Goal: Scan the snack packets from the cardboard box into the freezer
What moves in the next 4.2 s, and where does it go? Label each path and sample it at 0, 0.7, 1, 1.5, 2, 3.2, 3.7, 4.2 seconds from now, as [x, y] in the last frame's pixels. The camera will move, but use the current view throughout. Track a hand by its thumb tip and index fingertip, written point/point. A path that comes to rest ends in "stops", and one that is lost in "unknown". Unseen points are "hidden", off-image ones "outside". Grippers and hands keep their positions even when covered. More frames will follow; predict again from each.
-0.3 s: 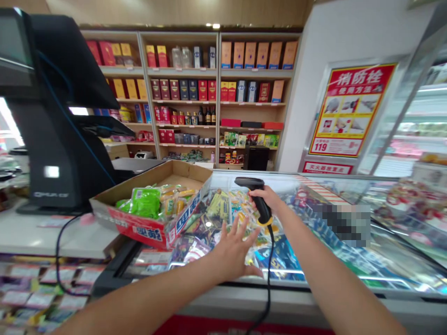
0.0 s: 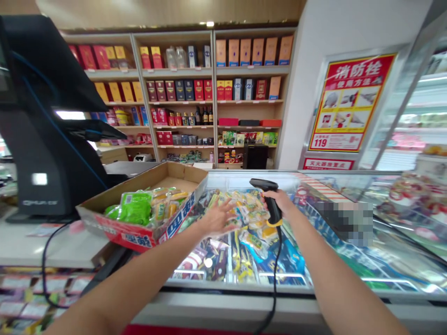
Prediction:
black barcode scanner: [270, 196] [261, 199] [258, 201] [254, 206] [253, 206] [242, 196] [247, 205] [246, 207]
right hand: [261, 193]/[261, 194] [253, 198]/[255, 202] [251, 202]/[250, 203] [246, 209]/[248, 211] [246, 210]/[250, 214] [234, 196]/[234, 198] [239, 205]/[240, 206] [237, 209]/[241, 212]

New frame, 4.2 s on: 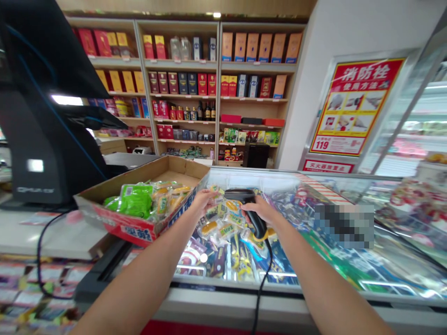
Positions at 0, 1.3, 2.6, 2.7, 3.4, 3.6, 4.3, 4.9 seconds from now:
black barcode scanner: [249, 206] [247, 204] [251, 196] [250, 200] [254, 204] [254, 207] [253, 207] [230, 190]
clear yellow snack packet: [208, 227] [208, 227] [207, 228] [207, 227] [215, 194] [215, 193] [215, 193] [184, 170]
left hand: [221, 191]/[211, 192] [222, 185]/[213, 187] [215, 233]/[210, 225] [215, 228]/[211, 222] [210, 197]/[216, 194] [207, 195]/[214, 193] [207, 196]/[213, 193] [175, 174]/[183, 167]
right hand: [241, 207]/[244, 210] [239, 205]/[240, 207] [243, 195]/[242, 198] [242, 199]/[242, 201] [246, 206]/[246, 207] [246, 209]/[246, 210] [246, 212]/[247, 214] [222, 192]/[221, 194]

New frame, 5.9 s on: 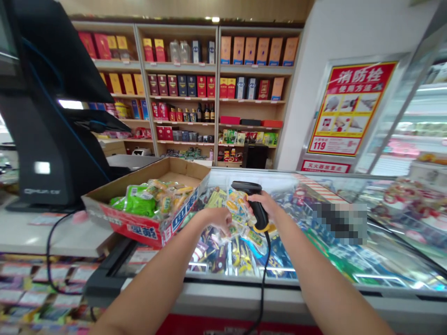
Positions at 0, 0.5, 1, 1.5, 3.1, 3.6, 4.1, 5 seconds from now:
black barcode scanner: [254, 199] [254, 205] [252, 208] [250, 207] [252, 197] [253, 200] [248, 205] [247, 206]
clear yellow snack packet: [225, 231] [217, 194] [217, 192] [217, 190] hidden hidden hidden hidden
clear yellow snack packet: hidden hidden hidden hidden [231, 206] [219, 193] [217, 189] [219, 187]
left hand: [229, 240]/[224, 228] [223, 188]/[215, 192] [222, 188]/[214, 193] [223, 188]/[215, 193] [228, 210]/[232, 203] [219, 190]/[216, 192] stops
right hand: [247, 199]/[246, 200] [246, 206]/[247, 208] [243, 211]/[247, 215] [243, 210]/[244, 212] [246, 197]/[245, 196] [246, 200]/[243, 199] [240, 205]/[239, 205] [238, 207]/[239, 209]

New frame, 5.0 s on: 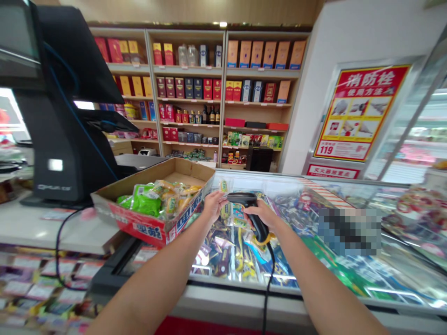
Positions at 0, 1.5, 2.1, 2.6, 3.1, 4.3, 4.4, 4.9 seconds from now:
black barcode scanner: [252, 209] [258, 202] [253, 211] [253, 214] [246, 200] [263, 202] [266, 203] [271, 206]
clear yellow snack packet: hidden [232, 212] [221, 199] [222, 199] [211, 179] hidden hidden hidden
left hand: [225, 192]/[222, 192] [234, 219]/[228, 214] [224, 197]/[222, 196] [224, 195]/[221, 196] [216, 182]/[212, 184] [254, 244]/[259, 232] [254, 253]/[261, 239] [232, 197]/[228, 199]
right hand: [243, 210]/[244, 212] [251, 202]/[251, 204] [245, 213]/[246, 215] [244, 216]/[247, 220] [238, 201]/[238, 204] [255, 201]/[254, 203] [257, 203]/[257, 204] [263, 205]/[261, 205]

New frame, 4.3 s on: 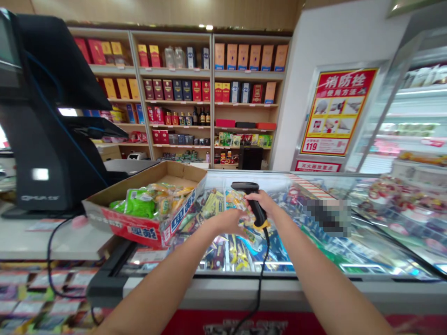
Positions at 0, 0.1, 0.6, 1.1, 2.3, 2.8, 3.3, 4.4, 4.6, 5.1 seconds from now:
black barcode scanner: [252, 197] [255, 198] [259, 200] [251, 210] [220, 188] [238, 194] [247, 199] [244, 204] [243, 204] [223, 189]
clear yellow snack packet: hidden hidden [218, 199] [220, 201] [177, 171] hidden hidden hidden hidden hidden
clear yellow snack packet: hidden hidden [206, 236] [206, 236] [206, 236] [206, 236] [219, 198] [219, 195] [217, 196] [164, 161]
left hand: [245, 236]/[250, 225] [246, 244]/[251, 232] [224, 195]/[221, 198] [224, 196]/[218, 198] [180, 173]/[178, 169] [211, 230]/[205, 221] [226, 205]/[222, 201] [223, 198]/[223, 190] [225, 199]/[224, 191] [178, 174]/[174, 158]
right hand: [245, 197]/[244, 199] [247, 199]/[247, 200] [252, 201]/[250, 201] [242, 212]/[244, 212] [212, 190]/[215, 193] [230, 195]/[232, 199] [240, 200]/[240, 203] [236, 206]/[239, 209] [236, 206]/[237, 208] [215, 192]/[216, 193]

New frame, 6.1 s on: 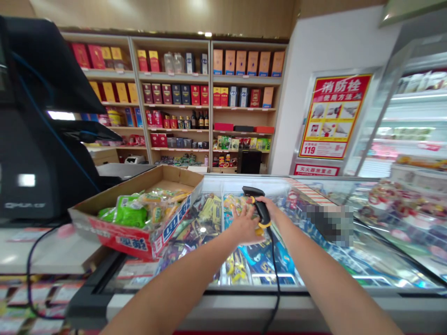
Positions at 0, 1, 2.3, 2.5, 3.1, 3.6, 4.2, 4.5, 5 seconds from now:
black barcode scanner: [259, 202] [247, 202] [239, 210] [232, 208] [234, 201] [242, 208] [240, 211] stops
clear yellow snack packet: hidden [224, 203] [206, 194] [186, 180] hidden hidden hidden hidden hidden
clear yellow snack packet: hidden hidden hidden hidden hidden [211, 210] [210, 200] [211, 201] [203, 189]
left hand: [266, 240]/[263, 220] [228, 211]/[224, 211] [214, 192]/[210, 191] [192, 181]/[188, 180] [207, 193]/[210, 189] [214, 216]/[207, 212] [215, 194]/[210, 196] [214, 194]/[209, 196] [207, 190]/[204, 190]
right hand: [254, 199]/[252, 202] [241, 202]/[239, 201] [232, 212]/[234, 216] [226, 210]/[227, 211] [227, 203]/[227, 205] [236, 207]/[236, 209] [234, 213]/[235, 214] [233, 215]/[235, 217] [230, 212]/[231, 214]

